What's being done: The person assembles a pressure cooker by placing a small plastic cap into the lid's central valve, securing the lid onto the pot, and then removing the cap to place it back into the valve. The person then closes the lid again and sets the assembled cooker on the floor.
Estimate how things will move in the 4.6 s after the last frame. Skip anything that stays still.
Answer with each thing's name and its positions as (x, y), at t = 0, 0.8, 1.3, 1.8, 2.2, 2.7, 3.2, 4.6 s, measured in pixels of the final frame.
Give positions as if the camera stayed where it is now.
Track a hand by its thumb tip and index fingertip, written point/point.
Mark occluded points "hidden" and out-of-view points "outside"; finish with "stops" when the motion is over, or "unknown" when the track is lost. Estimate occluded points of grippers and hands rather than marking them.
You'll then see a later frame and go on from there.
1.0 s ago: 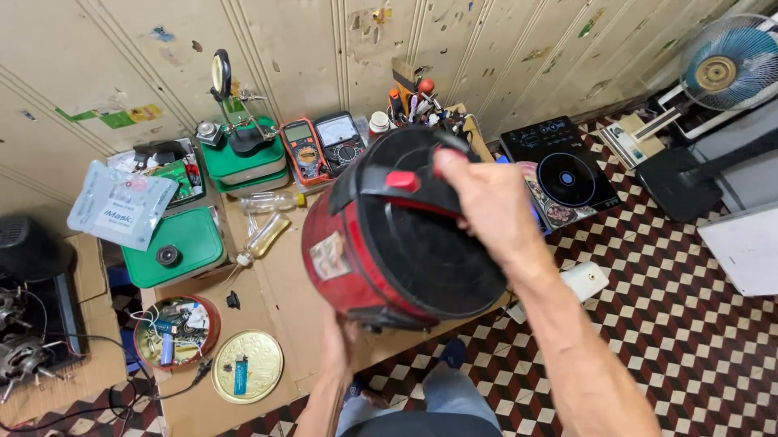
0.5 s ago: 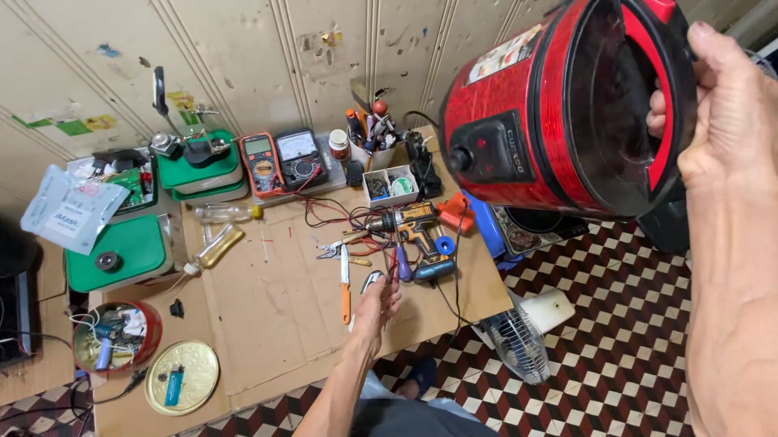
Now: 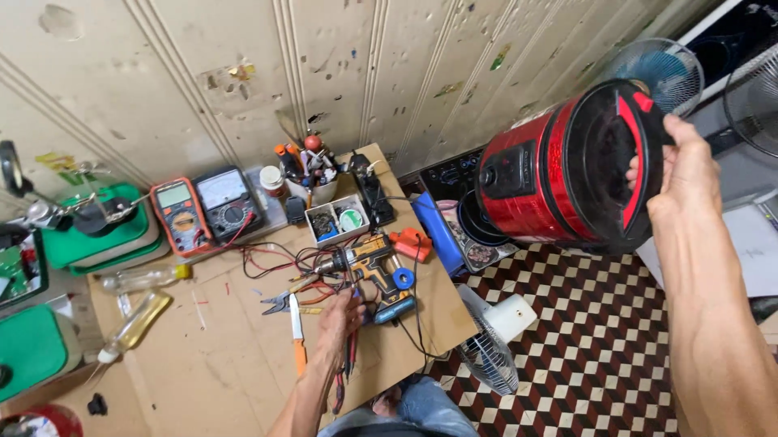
red and black pressure cooker: (571, 170) (518, 184) (500, 190) (496, 191) (501, 191) (497, 189) (482, 194) (482, 194)
left hand: (346, 293)/(355, 292) (359, 290)/(365, 290) (358, 304)/(363, 303) (417, 251)/(412, 245) (503, 231)/(501, 195) (499, 249)/(499, 218) (386, 289)/(401, 277) outside
right hand: (674, 113)/(652, 139) (564, 131)/(563, 148) (507, 150)/(520, 172) (515, 162)/(516, 169) (518, 213)/(524, 194) (509, 216)/(513, 197) (416, 302)/(415, 266) outside

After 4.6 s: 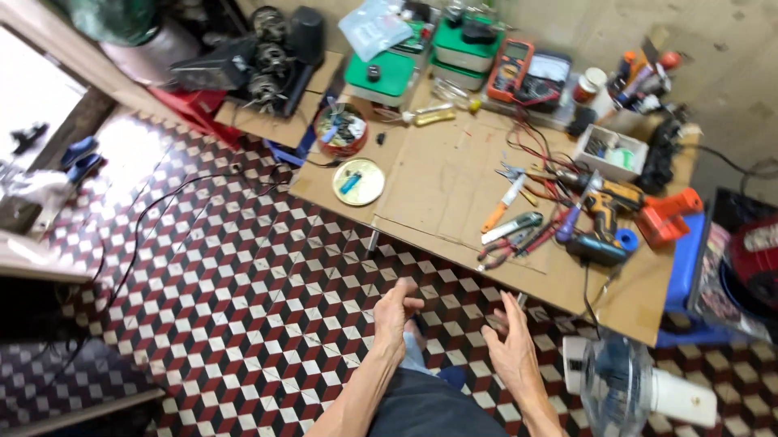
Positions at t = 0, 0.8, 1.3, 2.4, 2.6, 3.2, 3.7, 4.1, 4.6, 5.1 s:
black fan body with exposed motor: (233, 61) (233, 61) (233, 61) (233, 61) (233, 61) (251, 83) (253, 76) (242, 68) (235, 79) (215, 80)
left hand: (405, 285)/(414, 285) (346, 236)/(333, 221) (300, 198)/(302, 193) (251, 88)/(253, 91) (250, 71)/(248, 72) (269, 79)/(259, 72) (268, 72)/(261, 76) (258, 63)/(253, 69) (251, 77)/(242, 80) (231, 80)/(225, 83)
right hand: (487, 325)/(504, 290) (337, 245)/(350, 219) (289, 199)/(293, 181) (325, 151)/(337, 144) (326, 159)/(338, 152) (345, 192)/(362, 188) unknown

